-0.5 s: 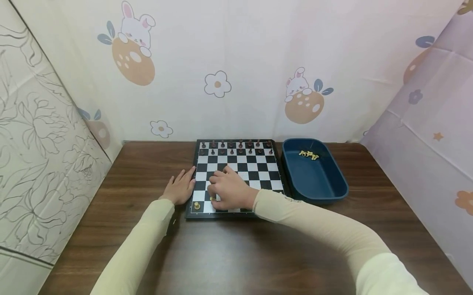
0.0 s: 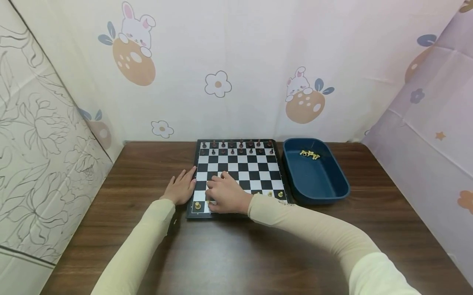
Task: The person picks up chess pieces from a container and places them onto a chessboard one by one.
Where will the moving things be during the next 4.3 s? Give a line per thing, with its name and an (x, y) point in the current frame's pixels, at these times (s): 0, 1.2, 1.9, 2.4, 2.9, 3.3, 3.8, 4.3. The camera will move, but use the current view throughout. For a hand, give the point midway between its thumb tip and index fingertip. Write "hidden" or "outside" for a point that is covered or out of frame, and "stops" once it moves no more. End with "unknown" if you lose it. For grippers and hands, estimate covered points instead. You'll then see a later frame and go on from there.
right hand: (215, 203) (237, 187) (286, 160) (307, 152) (316, 153) (319, 155) stops

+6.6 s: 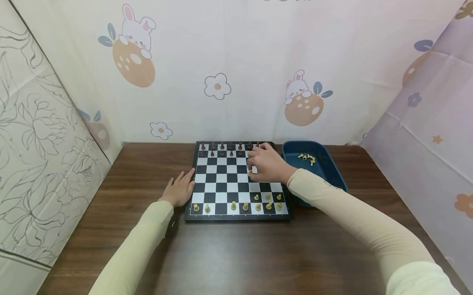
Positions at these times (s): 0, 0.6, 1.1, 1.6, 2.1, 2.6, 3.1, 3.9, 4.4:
gold chess bishop: (251, 170) (225, 196) (221, 206) stops
right hand: (258, 174) (231, 199) (227, 207) (232, 200) (254, 177) (289, 163) (313, 158) (317, 160) (317, 160)

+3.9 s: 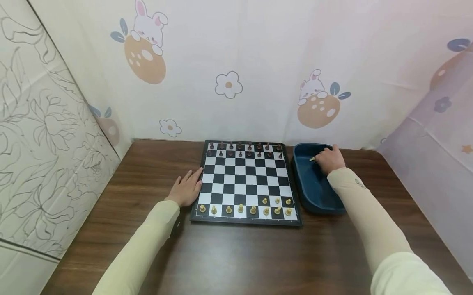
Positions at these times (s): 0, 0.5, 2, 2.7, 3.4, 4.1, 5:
gold chess pawn: hidden hidden (268, 179) (251, 198) stops
right hand: (330, 165) (330, 164) (276, 183) (258, 202) (283, 182) (319, 156) (321, 162)

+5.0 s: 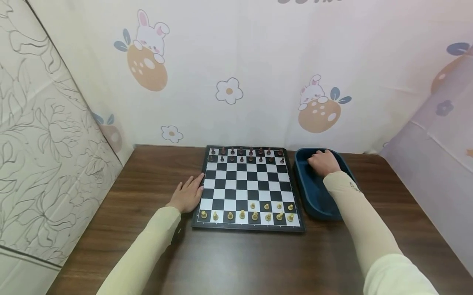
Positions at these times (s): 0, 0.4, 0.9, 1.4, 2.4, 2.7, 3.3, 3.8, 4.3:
right hand: (322, 166) (322, 166) (323, 164) (317, 160) (248, 198) (247, 203) (251, 201) (285, 176) (321, 165)

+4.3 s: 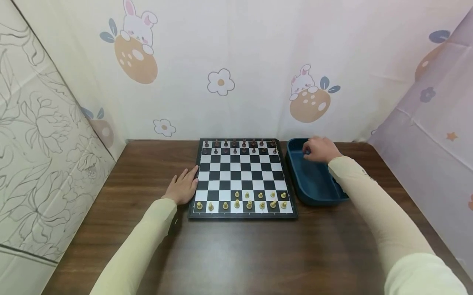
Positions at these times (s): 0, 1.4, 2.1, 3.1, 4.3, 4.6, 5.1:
gold chess pawn: hidden hidden (302, 152) (223, 189) (225, 195) stops
right hand: (312, 155) (322, 157) (311, 153) (231, 192) (273, 167) (304, 151) (325, 155)

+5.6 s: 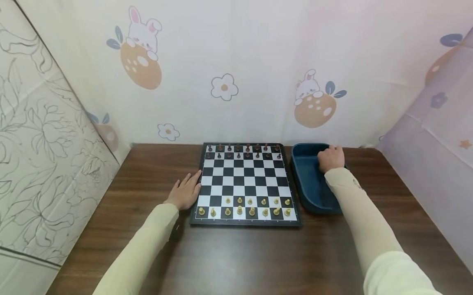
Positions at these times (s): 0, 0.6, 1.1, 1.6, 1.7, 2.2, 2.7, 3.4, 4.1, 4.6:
right hand: (333, 162) (333, 164) (332, 164) (297, 160) (283, 164) (227, 190) (223, 197) (316, 160) (331, 162) (331, 161)

